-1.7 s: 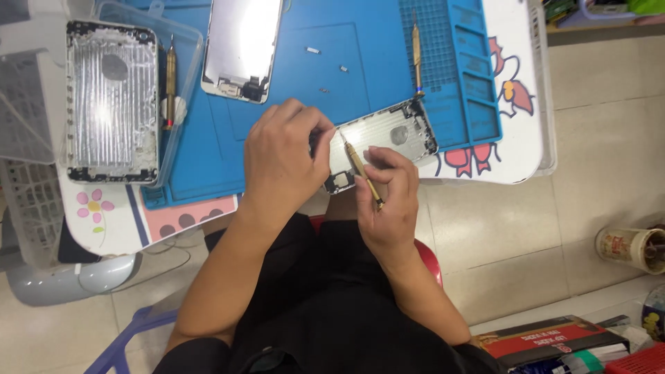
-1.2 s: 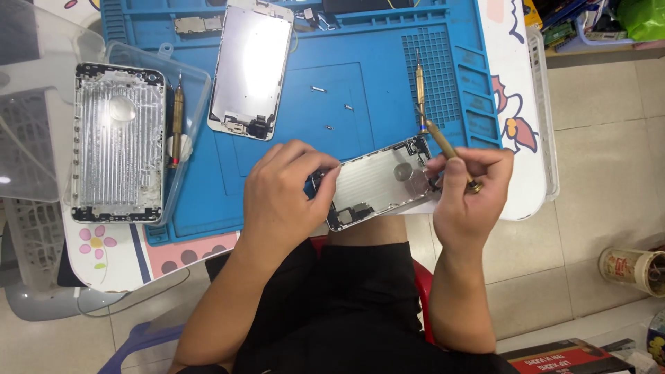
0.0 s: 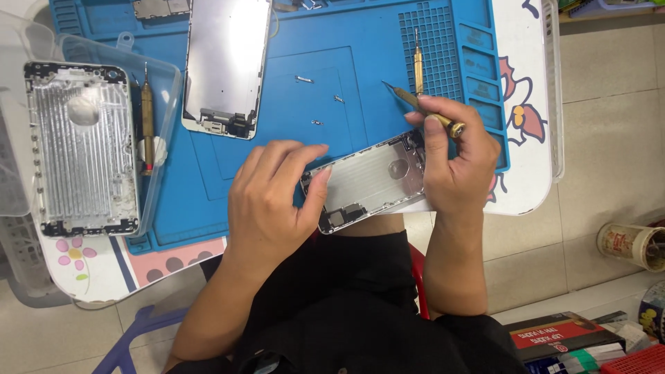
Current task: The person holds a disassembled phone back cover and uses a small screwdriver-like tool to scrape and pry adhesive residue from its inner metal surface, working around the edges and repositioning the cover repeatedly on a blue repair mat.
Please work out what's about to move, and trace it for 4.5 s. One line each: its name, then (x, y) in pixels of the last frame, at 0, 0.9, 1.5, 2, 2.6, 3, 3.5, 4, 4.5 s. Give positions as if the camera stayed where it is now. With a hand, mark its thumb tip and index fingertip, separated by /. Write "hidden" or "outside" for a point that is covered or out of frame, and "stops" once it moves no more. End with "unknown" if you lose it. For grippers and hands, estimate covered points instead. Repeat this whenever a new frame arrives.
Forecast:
gold precision screwdriver with black neck: (424, 108) (418, 349) outside (409, 371) (414, 353) (415, 368) outside outside outside
left hand: (326, 169)/(319, 150) outside outside outside outside outside outside outside outside
right hand: (432, 113)/(429, 99) (465, 356)/(427, 342) outside/(419, 373) (447, 370)/(411, 357) (454, 367)/(418, 339) (430, 371)/(417, 361) outside outside outside/(405, 369)

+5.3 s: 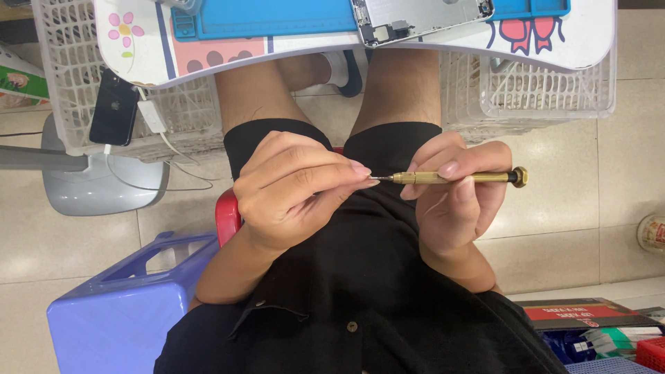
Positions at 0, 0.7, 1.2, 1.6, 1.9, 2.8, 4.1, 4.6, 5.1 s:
silver phone back cover with black components: (422, 10) (422, 10) (422, 10) (422, 10) (422, 10) (422, 10) (401, 129) (404, 177) (392, 148)
gold precision screwdriver with black neck: (449, 178) (443, 173) (440, 176) (440, 177) (440, 176) (450, 71) (468, 159) (468, 179) (431, 198)
left hand: (374, 180)/(359, 169) (379, 192)/(354, 166) (375, 188)/(352, 171) (372, 187)/(354, 176) (371, 185)/(352, 176) (370, 77)/outside (382, 199)/(381, 104) (361, 174)/(398, 146) (332, 127)/(387, 127)
right hand: (466, 180)/(451, 165) (464, 173)/(450, 163) (461, 174)/(446, 167) (459, 173)/(446, 166) (459, 173)/(443, 165) (455, 78)/(461, 71) (475, 158)/(485, 150) (467, 180)/(478, 175) (431, 192)/(442, 179)

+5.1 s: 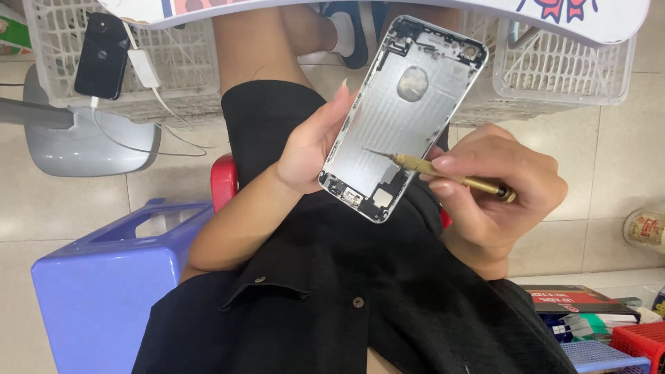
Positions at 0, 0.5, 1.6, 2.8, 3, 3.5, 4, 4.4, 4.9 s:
silver phone back cover with black components: (403, 117) (394, 96) (367, 72) (351, 64) (348, 62) (338, 57) (336, 63) (334, 62) (372, 83)
gold precision screwdriver with black neck: (442, 173) (412, 170) (391, 146) (380, 131) (375, 130) (366, 127) (360, 137) (356, 141) (382, 156)
left hand: (342, 87)/(400, 93) (324, 69)/(412, 87) (294, 59)/(382, 65) (287, 46)/(373, 48) (283, 43)/(369, 46) (273, 39)/(361, 38) (268, 47)/(358, 45) (265, 47)/(355, 43) (311, 55)/(399, 52)
right hand: (444, 167)/(455, 155) (408, 171)/(416, 157) (380, 144)/(385, 131) (361, 145)/(372, 121) (360, 142)/(373, 122) (358, 142)/(369, 128) (343, 146)/(356, 116) (344, 150)/(349, 120) (374, 170)/(377, 130)

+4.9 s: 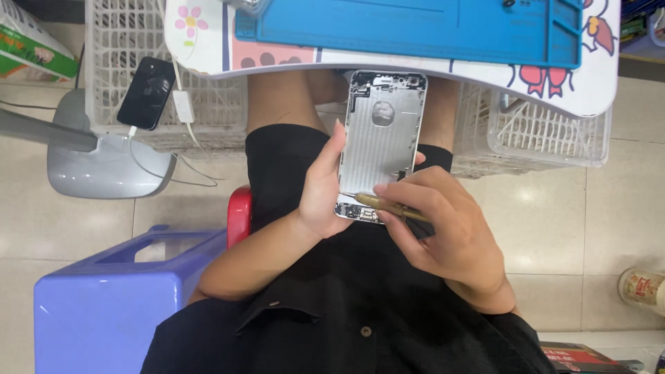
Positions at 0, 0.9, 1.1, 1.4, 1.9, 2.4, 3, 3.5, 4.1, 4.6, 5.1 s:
silver phone back cover with black components: (381, 145) (483, 75) (498, 48) (497, 20) (495, 33) (529, 42) outside outside stops
gold precision screwdriver with black neck: (391, 207) (500, 129) (504, 103) (522, 72) (557, 78) (615, 78) (617, 36) (504, 28) (421, 27) (419, 23) (477, 33)
left hand: (333, 120)/(404, 124) (448, 32)/(515, 56) outside/(536, 26) (487, 4)/(527, 23) (501, 10)/(490, 10) (511, 46)/(501, 6) (505, 40)/(523, 42) outside outside outside outside
right hand: (381, 218)/(389, 186) (477, 143)/(512, 105) (490, 116)/(515, 90) (502, 86)/(529, 50) (533, 82)/(543, 98) (560, 85)/(580, 88) (573, 43)/(596, 53) (485, 33)/(504, 44) (387, 40)/(409, 41) (388, 33)/(413, 38) (443, 18)/(465, 25)

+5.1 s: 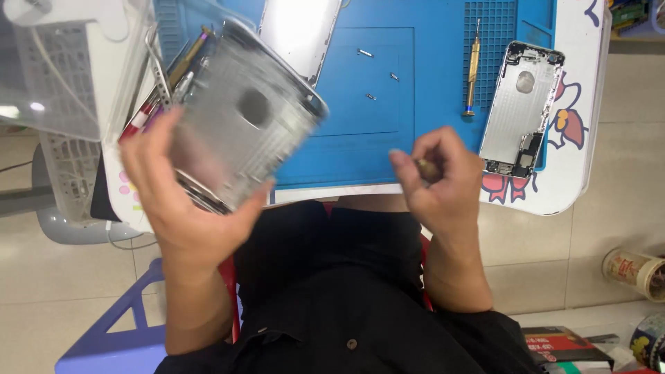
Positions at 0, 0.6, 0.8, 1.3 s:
gold precision screwdriver with black neck: (426, 168) (430, 78) (427, 77) (414, 85)
ribbed silver phone back cover: (237, 123) (353, 188) stops
left hand: (267, 172)/(171, 116) (331, 225)/(323, 155) stops
right hand: (394, 153)/(414, 159) (407, 78)/(417, 76) (407, 75)/(416, 76) (402, 85)/(414, 86)

